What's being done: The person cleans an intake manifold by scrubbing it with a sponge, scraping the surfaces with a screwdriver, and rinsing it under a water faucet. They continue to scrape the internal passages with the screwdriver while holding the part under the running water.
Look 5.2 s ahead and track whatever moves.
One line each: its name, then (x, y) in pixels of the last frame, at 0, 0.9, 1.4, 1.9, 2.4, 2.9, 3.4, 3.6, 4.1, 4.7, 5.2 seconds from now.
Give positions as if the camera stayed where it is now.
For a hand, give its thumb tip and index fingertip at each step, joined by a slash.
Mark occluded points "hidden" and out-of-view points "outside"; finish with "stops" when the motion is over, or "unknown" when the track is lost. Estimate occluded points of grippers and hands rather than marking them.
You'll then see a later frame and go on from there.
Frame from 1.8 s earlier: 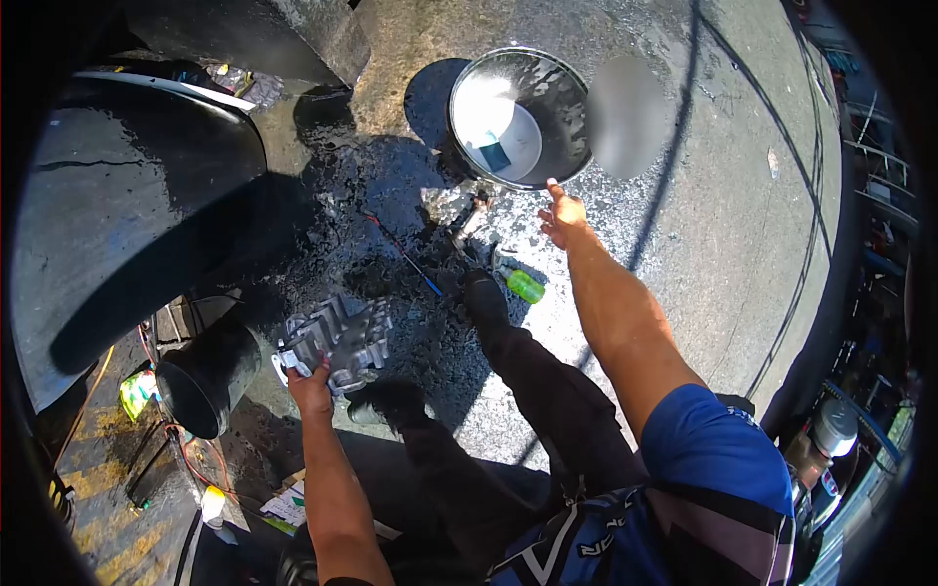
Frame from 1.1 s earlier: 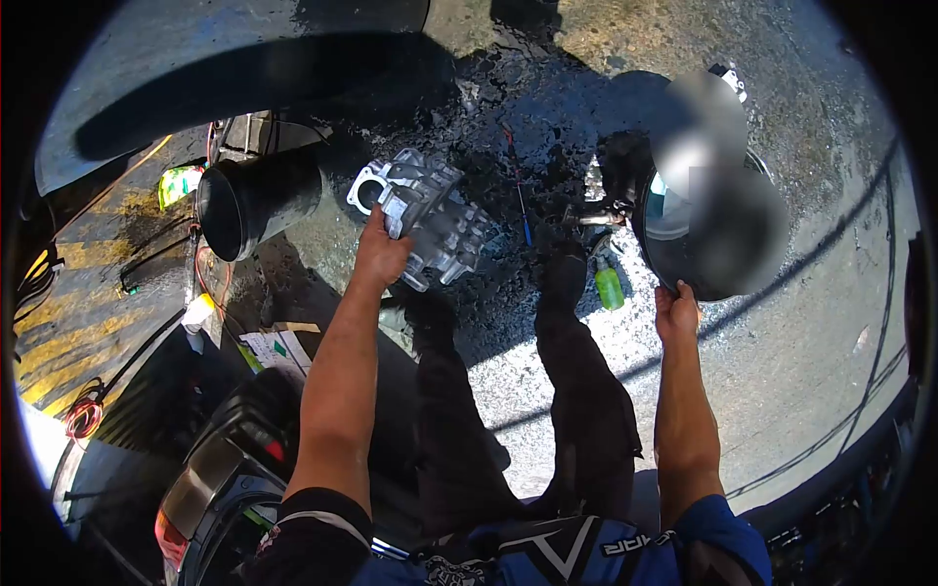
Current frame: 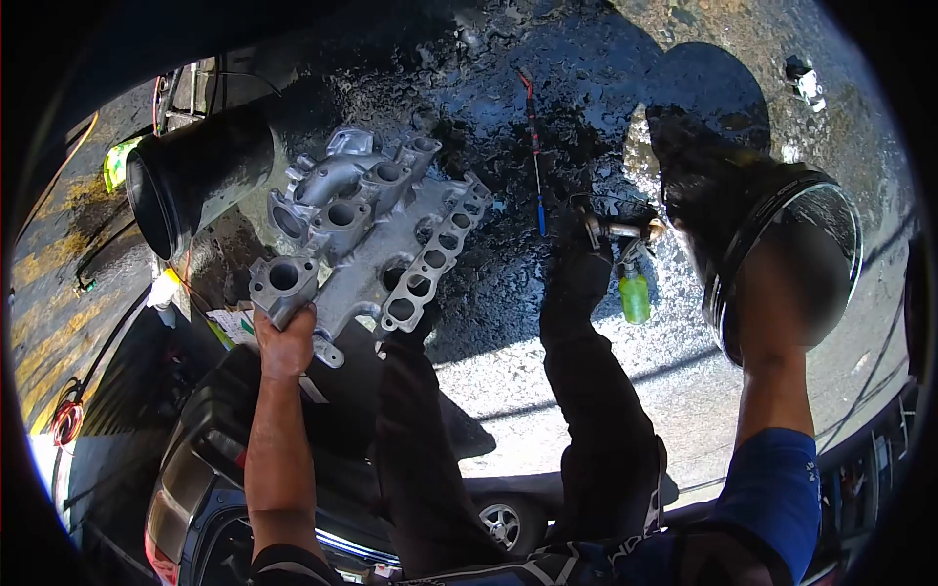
silver aluminum intake manifold: (369, 234) (308, 214) (296, 266) (289, 272) (301, 240) (334, 264) (343, 244) (342, 230) (351, 227) (349, 224) (343, 231)
blue-green scouring sponge: hidden (220, 289) (273, 136) (245, 212) (265, 270) (334, 320) (440, 177) (538, 136) (640, 143) (652, 146) (652, 146)
left hand: (308, 306)/(301, 281) (241, 255)/(261, 214) (270, 278)/(263, 237) (264, 260)/(267, 209) (203, 209)/(286, 180) (285, 317)/(301, 264) (255, 263)/(268, 239) (251, 232)/(255, 218) (251, 230)/(247, 219) (257, 239)/(241, 236) (262, 245)/(251, 226)
right hand: (713, 204)/(724, 193) (226, 292)/(196, 264) (232, 170)/(250, 165) (215, 216)/(213, 197) (264, 320)/(240, 303) (353, 331)/(346, 311) (439, 207)/(440, 191) (554, 144)/(561, 141) (650, 150)/(656, 149) (574, 208)/(582, 206) (525, 144)/(538, 125)

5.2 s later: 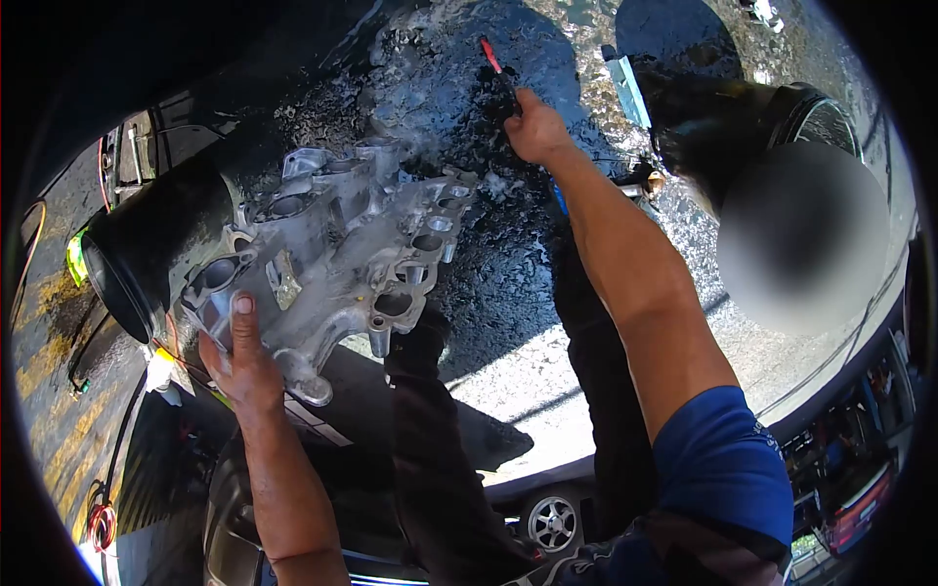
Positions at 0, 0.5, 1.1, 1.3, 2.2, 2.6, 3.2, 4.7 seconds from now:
silver aluminum intake manifold: (334, 256) (315, 256) (313, 254) (313, 252) (338, 249) (339, 247) (360, 267) (364, 271)
long blue-handled screwdriver with red tip: (523, 117) (564, 191) (564, 206) (585, 218) (627, 198) (616, 157) (626, 129) (555, 142)
left hand: (239, 296)/(222, 278) (236, 275)/(221, 258) (241, 265)/(223, 248) (239, 264)/(224, 243) (248, 291)/(231, 278) (265, 313)/(252, 303) (323, 377)/(305, 357) (311, 366)/(294, 347)
right hand: (508, 118)/(515, 95) (506, 213)/(516, 209) (503, 209)/(521, 207) (515, 211)/(531, 210) (592, 160)/(599, 162) (607, 147)/(611, 145) (619, 131)/(622, 125) (508, 175)/(527, 180)

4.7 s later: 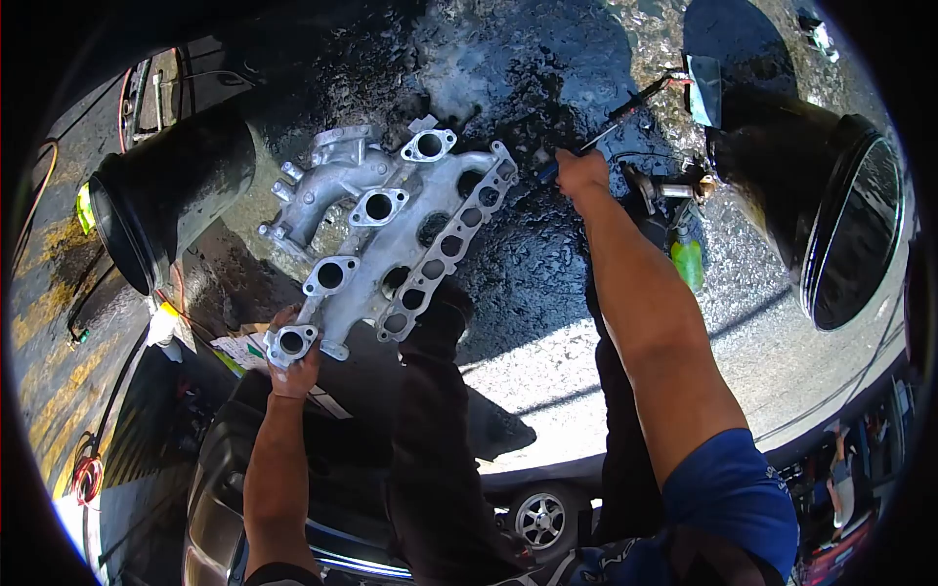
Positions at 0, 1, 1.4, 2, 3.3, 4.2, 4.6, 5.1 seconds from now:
silver aluminum intake manifold: (388, 234) (374, 231) (368, 236) (374, 236) (340, 309) (447, 280) (432, 260) (393, 281)
long blue-handled screwdriver with red tip: (608, 125) (529, 197) (441, 153) (460, 150) (457, 274) hidden (447, 427) (432, 473)
left hand: (318, 334)/(301, 311) (297, 327)/(276, 300) (295, 328)/(273, 301) (293, 328)/(275, 302) (413, 406)/(392, 354) (551, 418)/(556, 326) (591, 425)/(599, 348) (579, 451)/(569, 395)
right hand: (558, 151)/(576, 159) (716, 237)/(696, 196) (493, 225)/(445, 173) (465, 231)/(442, 214) (364, 359)/(397, 294) unknown

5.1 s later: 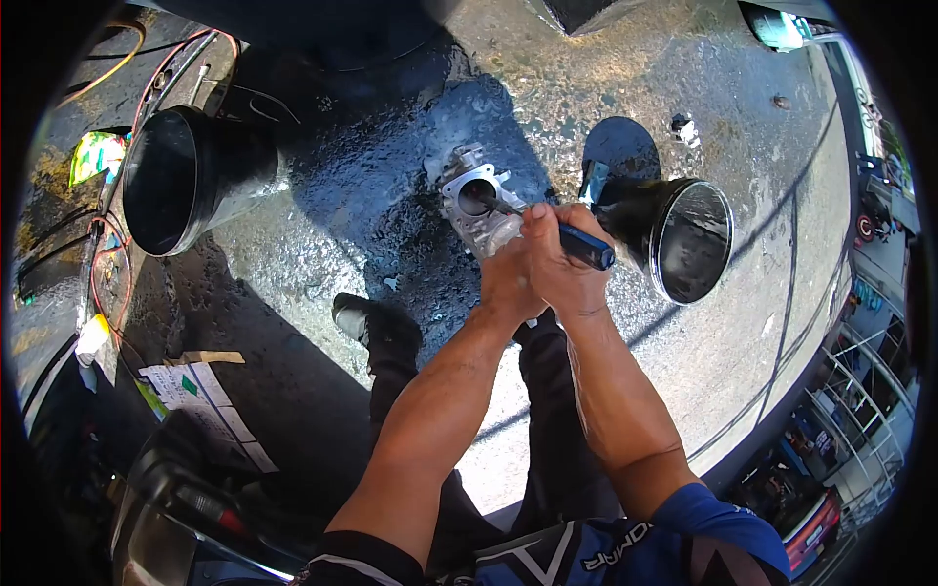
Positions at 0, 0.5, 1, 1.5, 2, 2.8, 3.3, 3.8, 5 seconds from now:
silver aluminum intake manifold: (484, 212) (506, 217) (515, 214) (519, 224) (536, 291) (539, 288) (515, 251) (515, 243) (513, 242)
long blue-handled screwdriver with red tip: (535, 223) (652, 196) (581, 171) (581, 171) (581, 171) (581, 171) (581, 171) (577, 170) (571, 268)
green spray bottle: (579, 297) (579, 297) (579, 297) (583, 292) (626, 358) (598, 325) (595, 294) stops
left hand: (556, 271)/(546, 257) (543, 271)/(537, 228) (538, 282)/(529, 236) (539, 292)/(530, 250) (532, 360)/(558, 332) (523, 352)/(547, 325) (509, 335)/(527, 295) (521, 318)/(534, 275) (545, 309)/(549, 277)
right hand: (537, 220)/(542, 231) (703, 208)/(686, 209) (593, 225)/(605, 222) (575, 278)/(587, 261) (603, 344)/(592, 314) (582, 317)/(585, 289) (579, 254)/(584, 238) (586, 210)/(591, 202) (588, 290)/(583, 275)

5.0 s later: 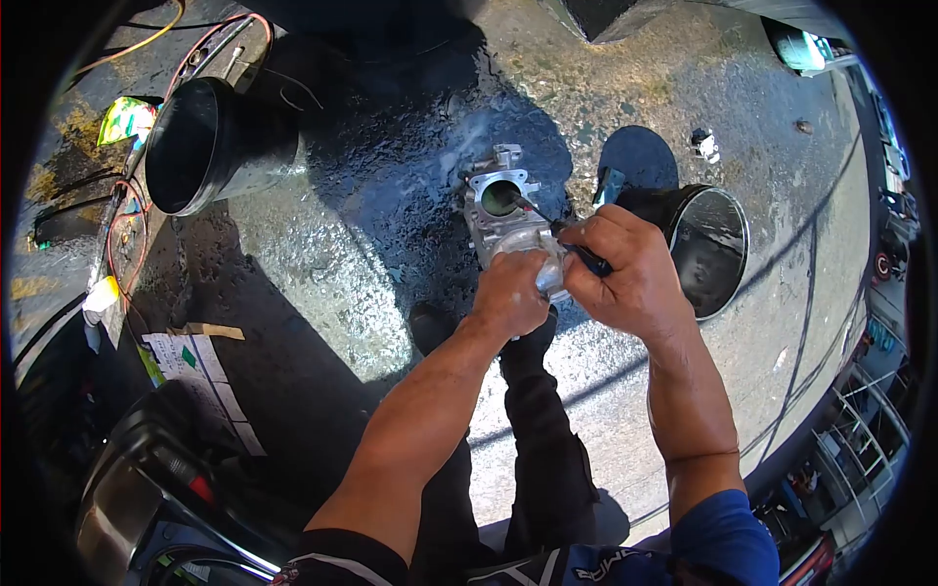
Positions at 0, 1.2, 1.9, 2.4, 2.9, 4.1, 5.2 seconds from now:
silver aluminum intake manifold: (510, 223) (530, 228) (535, 238) (531, 226) (527, 230) (497, 237) (511, 237)
long blue-handled screwdriver with red tip: (557, 231) (596, 243) (606, 259) (584, 265) (588, 225) (633, 205) (575, 235)
left hand: (539, 296)/(546, 263) (552, 302)/(560, 266) (549, 305)/(560, 270) (574, 302)/(564, 277) (547, 296)/(554, 260) (549, 279)/(557, 253) (547, 288)/(558, 266)
right hand: (574, 253)/(567, 235) (618, 276)/(615, 259) (637, 290)/(629, 272) (599, 294)/(594, 277) (617, 252)/(611, 236) (706, 275)/(699, 255) (628, 284)/(602, 269)

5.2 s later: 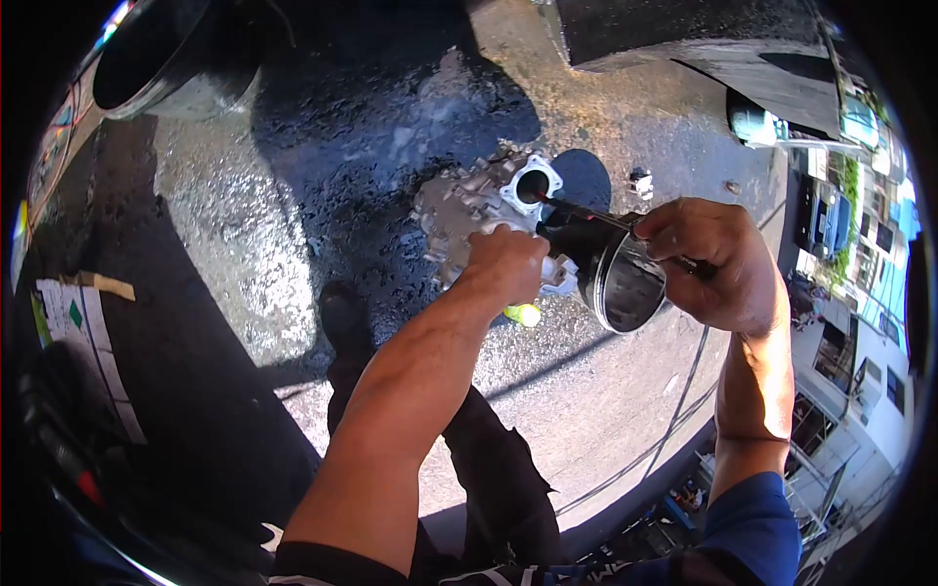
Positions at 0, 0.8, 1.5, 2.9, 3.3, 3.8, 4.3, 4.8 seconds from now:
silver aluminum intake manifold: (491, 220) (469, 265) (467, 235) (348, 188) (354, 197) (346, 189) (333, 185) (346, 191)
long blue-handled screwdriver with red tip: (616, 224) (511, 160) (487, 157) (535, 250) (531, 257) (543, 247) (551, 239) (544, 250)
left hand: (521, 278)/(532, 259) (410, 304)/(442, 294) (513, 273)/(502, 210) (286, 148)/(294, 167) (284, 158)/(287, 174) (285, 148)/(291, 162) (277, 143)/(283, 157) (284, 149)/(292, 162)
right hand: (678, 273)/(666, 255) (495, 206)/(496, 196) (470, 196)/(474, 191) (557, 287)/(555, 282) (556, 296)/(562, 288) (573, 274)/(572, 269) (572, 257)/(568, 255) (570, 270)/(568, 267)

